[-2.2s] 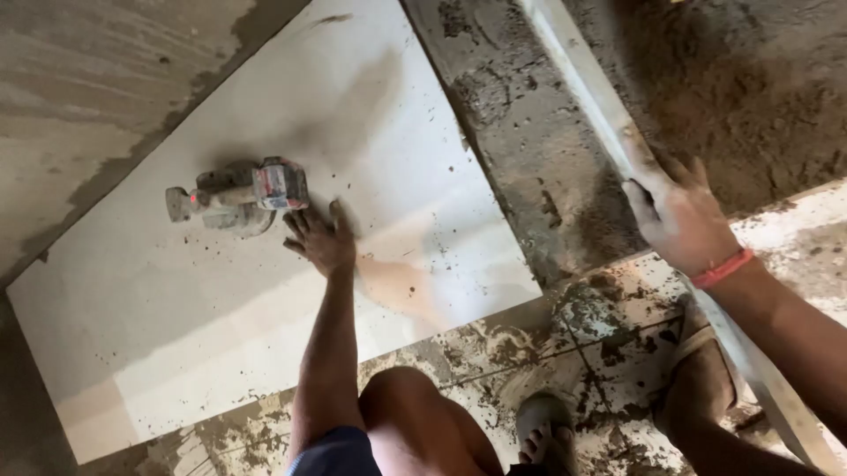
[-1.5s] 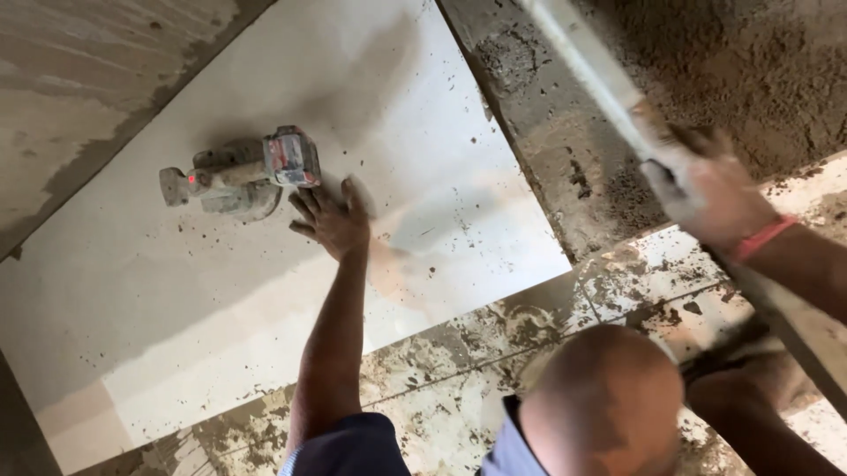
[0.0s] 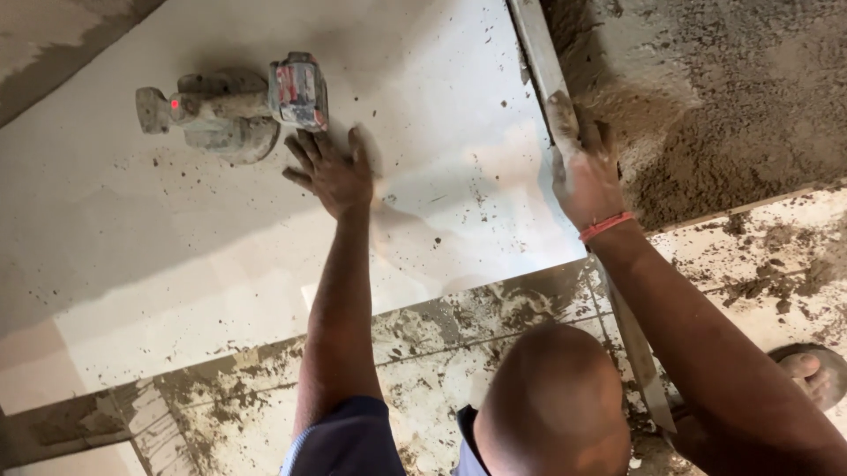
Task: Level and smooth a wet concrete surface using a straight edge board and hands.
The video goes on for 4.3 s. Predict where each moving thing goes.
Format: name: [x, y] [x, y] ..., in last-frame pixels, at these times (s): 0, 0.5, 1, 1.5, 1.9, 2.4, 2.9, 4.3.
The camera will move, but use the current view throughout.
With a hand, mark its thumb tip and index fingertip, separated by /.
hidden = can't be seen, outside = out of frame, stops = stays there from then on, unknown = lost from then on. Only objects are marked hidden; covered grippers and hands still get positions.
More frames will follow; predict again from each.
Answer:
long metal straight edge: [580, 165] [581, 177] [580, 172] [553, 146] [551, 134] [545, 122] [545, 120] [555, 116]
left hand: [354, 133]/[308, 124] [352, 122]/[305, 115] [344, 122]/[304, 111] [545, 43]/[479, 2] outside outside [543, 8]/outside outside
right hand: [555, 151]/[560, 121] [557, 157]/[574, 155] [555, 166]/[557, 106] [536, 145]/[534, 90] [549, 145]/[538, 83] [546, 144]/[544, 89] [553, 140]/[538, 89] [627, 358]/[618, 319]

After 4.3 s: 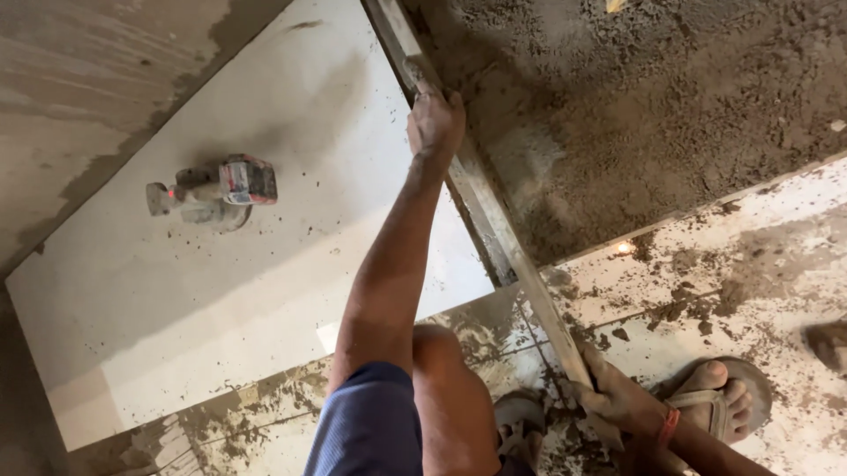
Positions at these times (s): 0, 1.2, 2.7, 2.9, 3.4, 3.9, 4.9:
long metal straight edge: [474, 178] [499, 187] [513, 178] [516, 174] [521, 169] [523, 164] [540, 163]
left hand: [454, 96]/[425, 91] [473, 94]/[431, 82] [485, 73]/[445, 62] [484, 74]/[447, 65] [493, 73]/[457, 65] [498, 70]/[459, 60] [507, 57]/[478, 54]
right hand: [575, 386]/[572, 350] [596, 385]/[591, 345] [602, 389]/[604, 343] [608, 378]/[608, 332] [623, 400]/[619, 324] [627, 409]/[640, 346] [629, 403]/[640, 331]

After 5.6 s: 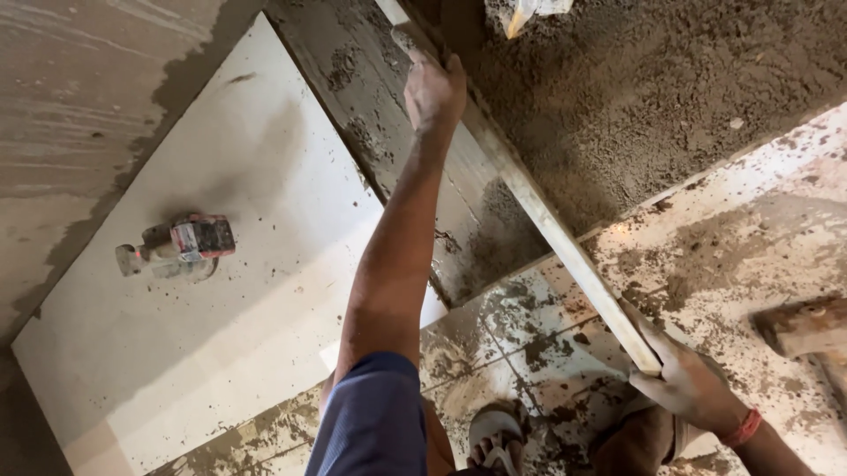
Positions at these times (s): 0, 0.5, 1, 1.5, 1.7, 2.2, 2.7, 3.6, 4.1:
long metal straight edge: [500, 156] [508, 155] [519, 158] [531, 154] [533, 158] [544, 150] [537, 133] [559, 159] [564, 162]
left hand: [453, 55]/[421, 56] [456, 52]/[428, 56] [467, 48]/[433, 46] [474, 30]/[444, 33] [475, 39]/[430, 29] [479, 24]/[443, 23] [479, 15]/[458, 34] [481, 19]/[456, 23] unknown
right hand: [630, 378]/[636, 316] [632, 368]/[631, 301] [636, 376]/[632, 302] [647, 375]/[651, 309] [655, 374]/[660, 306] [666, 370]/[670, 302] [660, 353]/[662, 284] [665, 375]/[663, 307] [665, 377]/[659, 299]

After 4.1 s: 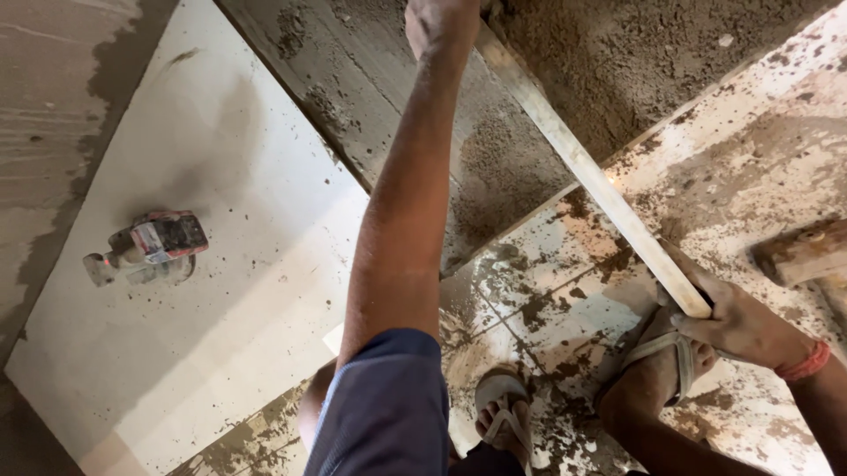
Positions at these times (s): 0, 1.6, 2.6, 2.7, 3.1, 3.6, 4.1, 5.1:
long metal straight edge: [545, 116] outside [730, 123] [723, 106] [562, 83] [441, 123] [351, 154] [351, 163]
right hand: [668, 328]/[656, 249] [792, 416]/[786, 365] [740, 453]/[782, 407] [745, 439]/[796, 397] [702, 380]/[737, 340] [652, 365]/[646, 331] [526, 360]/[526, 288] [482, 350]/[487, 283]

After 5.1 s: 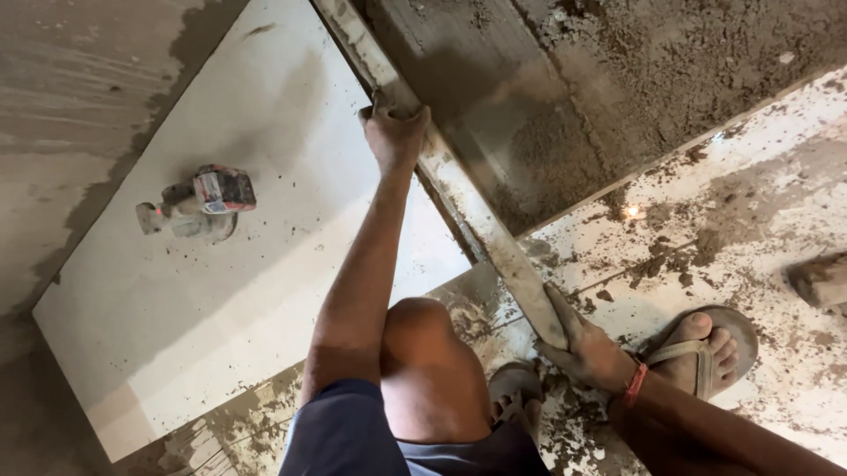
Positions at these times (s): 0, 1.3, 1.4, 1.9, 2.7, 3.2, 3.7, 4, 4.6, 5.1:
long metal straight edge: [431, 152] [456, 152] [455, 151] [470, 164] [485, 158] [489, 144] [497, 141] [507, 124] [524, 126] [494, 133]
left hand: [426, 110]/[402, 111] [444, 105]/[414, 105] [445, 105]/[413, 103] [452, 103]/[413, 95] [470, 97]/[438, 95] [474, 89]/[433, 81] [482, 81]/[436, 69] [488, 56]/[439, 52] [505, 63]/[443, 54] [473, 79]/[432, 80]
right hand: [538, 348]/[549, 284] [565, 349]/[575, 285] [564, 348]/[576, 287] [568, 350]/[580, 285] [588, 349]/[600, 285] [593, 349]/[606, 284] [607, 339]/[622, 281] [616, 328]/[627, 270] [634, 335]/[640, 268] [629, 336]/[631, 269]

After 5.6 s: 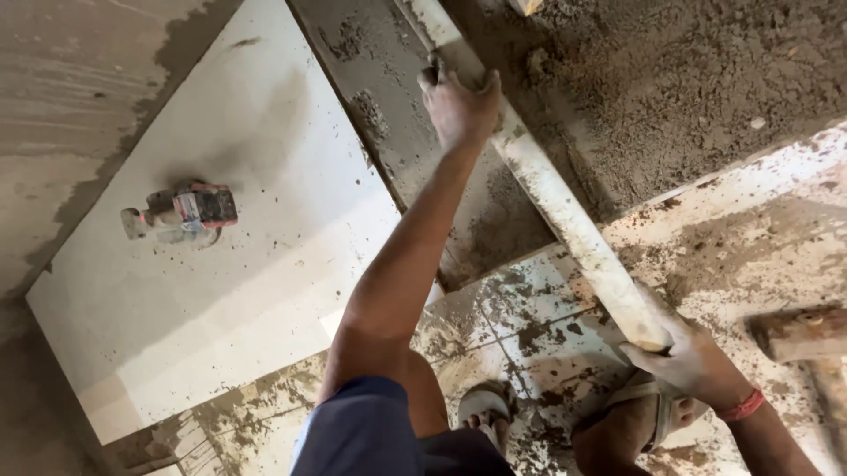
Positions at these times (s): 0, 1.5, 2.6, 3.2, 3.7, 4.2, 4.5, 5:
long metal straight edge: [519, 148] [567, 128] [566, 123] [567, 127] [567, 121] [579, 120] [561, 126] [558, 132]
left hand: [493, 75]/[452, 73] [409, 37]/[392, 28] [509, 125]/[475, 133] [448, 21]/[429, 6] [456, 33]/[437, 16] [460, 29]/[448, 17] [451, 85]/[444, 85] [378, 2]/[369, 5]
right hand: [623, 356]/[638, 285] [655, 349]/[677, 280] [664, 346]/[684, 272] [674, 345]/[691, 268] [674, 339]/[694, 264] [679, 341]/[703, 265] [673, 341]/[688, 264] [688, 355]/[708, 282]

